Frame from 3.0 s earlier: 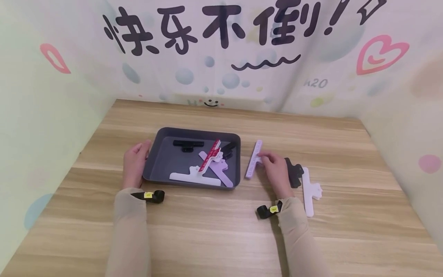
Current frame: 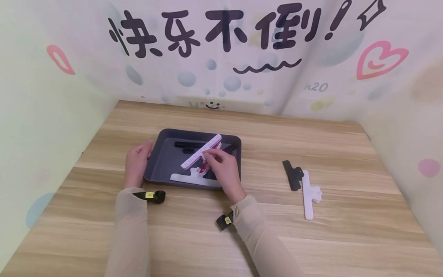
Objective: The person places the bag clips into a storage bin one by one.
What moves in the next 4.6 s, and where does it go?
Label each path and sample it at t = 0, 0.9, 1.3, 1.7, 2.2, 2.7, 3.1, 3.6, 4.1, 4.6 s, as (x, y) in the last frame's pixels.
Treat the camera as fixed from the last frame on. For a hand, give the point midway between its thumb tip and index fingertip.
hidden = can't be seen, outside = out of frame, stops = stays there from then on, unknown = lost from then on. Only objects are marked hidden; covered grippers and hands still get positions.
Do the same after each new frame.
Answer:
lavender bag clip: (201, 152) (199, 156) (199, 157) (200, 158) (200, 158) (199, 159) (189, 155) stops
right hand: (203, 154) (199, 158) (200, 159) (199, 160) (199, 160) (199, 160) (199, 160) (199, 159) (203, 156) (221, 160)

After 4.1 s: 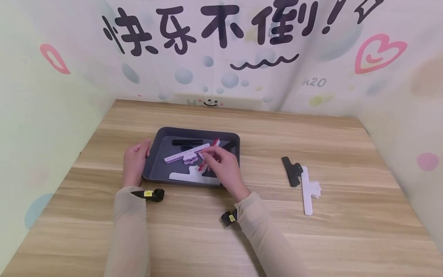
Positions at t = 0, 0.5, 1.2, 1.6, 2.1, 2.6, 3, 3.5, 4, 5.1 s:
large white bag clip: (308, 190) (308, 190) (308, 190) (308, 190) (319, 192) (311, 192) (302, 187) (283, 179) (272, 176) (261, 163)
small black bag clip: (291, 171) (291, 171) (291, 171) (291, 171) (299, 171) (299, 171) (291, 167) (276, 159) (268, 156) (270, 153)
right hand: (201, 154) (220, 158) (266, 162) (294, 165) (323, 170) (314, 180) (305, 175) (288, 171) (277, 169) (267, 157)

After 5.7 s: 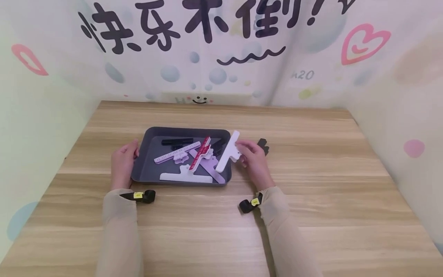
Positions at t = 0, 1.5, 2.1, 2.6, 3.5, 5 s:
large white bag clip: (229, 152) (206, 143) (194, 148) (193, 151) (190, 155) (179, 156)
right hand: (236, 145) (214, 141) (202, 147) (199, 151) (196, 155) (207, 145)

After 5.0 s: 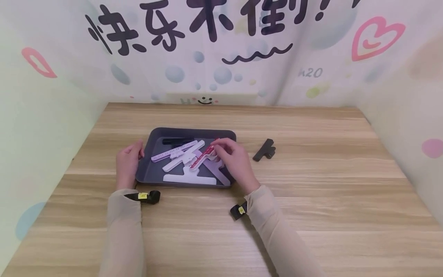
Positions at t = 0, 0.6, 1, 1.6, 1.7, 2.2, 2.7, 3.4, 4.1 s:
right hand: (212, 146) (239, 134) (254, 131) (267, 134) (268, 134) (269, 141) (265, 144) (266, 142) (262, 143)

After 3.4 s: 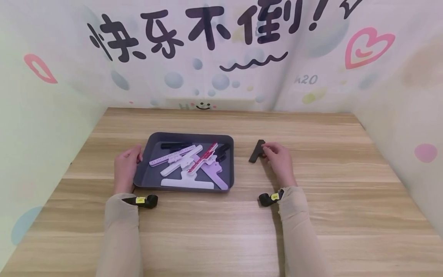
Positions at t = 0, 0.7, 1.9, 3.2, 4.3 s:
small black bag clip: (258, 152) (256, 151) (251, 150) (234, 147) (200, 154)
right hand: (263, 147) (259, 148) (257, 145) (240, 142) (205, 155)

